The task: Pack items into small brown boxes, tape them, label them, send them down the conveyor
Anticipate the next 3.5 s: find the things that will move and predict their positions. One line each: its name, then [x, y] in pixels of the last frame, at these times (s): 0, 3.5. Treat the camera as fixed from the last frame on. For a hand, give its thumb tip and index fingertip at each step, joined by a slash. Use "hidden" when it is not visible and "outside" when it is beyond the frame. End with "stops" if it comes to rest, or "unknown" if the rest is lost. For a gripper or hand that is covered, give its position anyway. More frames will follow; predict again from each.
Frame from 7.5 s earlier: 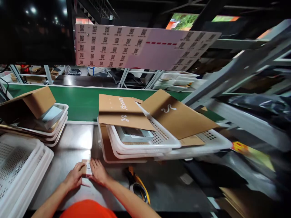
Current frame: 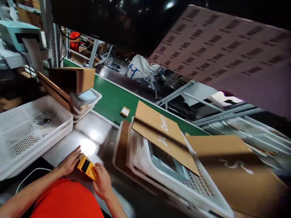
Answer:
yellow tape dispenser: [88, 168] [105, 189]
small brown box: [78, 162] [85, 157]
left hand: [78, 160]/[81, 153] [94, 148]/[87, 151]
right hand: [97, 182]/[92, 169] [107, 213]/[102, 186]

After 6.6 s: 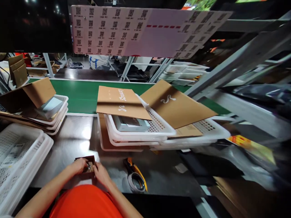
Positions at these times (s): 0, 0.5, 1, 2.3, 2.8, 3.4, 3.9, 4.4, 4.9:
yellow tape dispenser: [135, 176] [135, 176] [135, 176] [83, 169] [81, 167] [77, 165] [75, 166] [92, 173] [102, 177]
small brown box: [85, 167] [87, 164] [89, 161] [77, 169] [77, 170] [75, 170] [76, 169] [87, 178] [92, 175]
left hand: [86, 169]/[87, 172] [88, 172]/[85, 166] [85, 163]/[87, 156] [75, 160]/[81, 166] [73, 161]/[77, 164] [73, 162]/[74, 162] [76, 176]/[80, 158] [82, 182]/[87, 160] [89, 183]/[94, 165]
right hand: [94, 166]/[92, 165] [93, 168]/[91, 166] [94, 165]/[94, 159] [97, 177]/[89, 167] unknown

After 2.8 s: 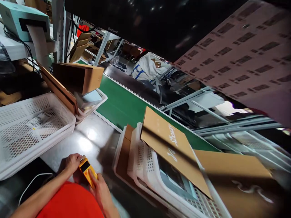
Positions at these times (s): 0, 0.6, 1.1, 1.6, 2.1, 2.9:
yellow tape dispenser: [88, 171] [87, 168] [86, 168] [99, 187] [108, 200] outside
small brown box: [80, 167] [77, 164] [79, 164] [85, 179] [90, 181] [91, 183]
left hand: [80, 156]/[82, 160] [79, 156]/[79, 155] [76, 170]/[87, 157] [78, 179]/[92, 163] [85, 186]/[96, 173] [98, 168]/[94, 165]

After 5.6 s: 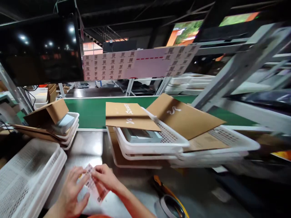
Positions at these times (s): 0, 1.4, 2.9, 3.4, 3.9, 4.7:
small brown box: hidden [103, 172] [101, 179] stops
white shipping label: [95, 182] [95, 188] [105, 182] [105, 183] [105, 184] [105, 181]
left hand: [87, 186]/[91, 177] [95, 175]/[93, 182] [92, 200]/[97, 191] [94, 201]/[98, 193] [92, 199]/[97, 196] [93, 195]/[98, 195]

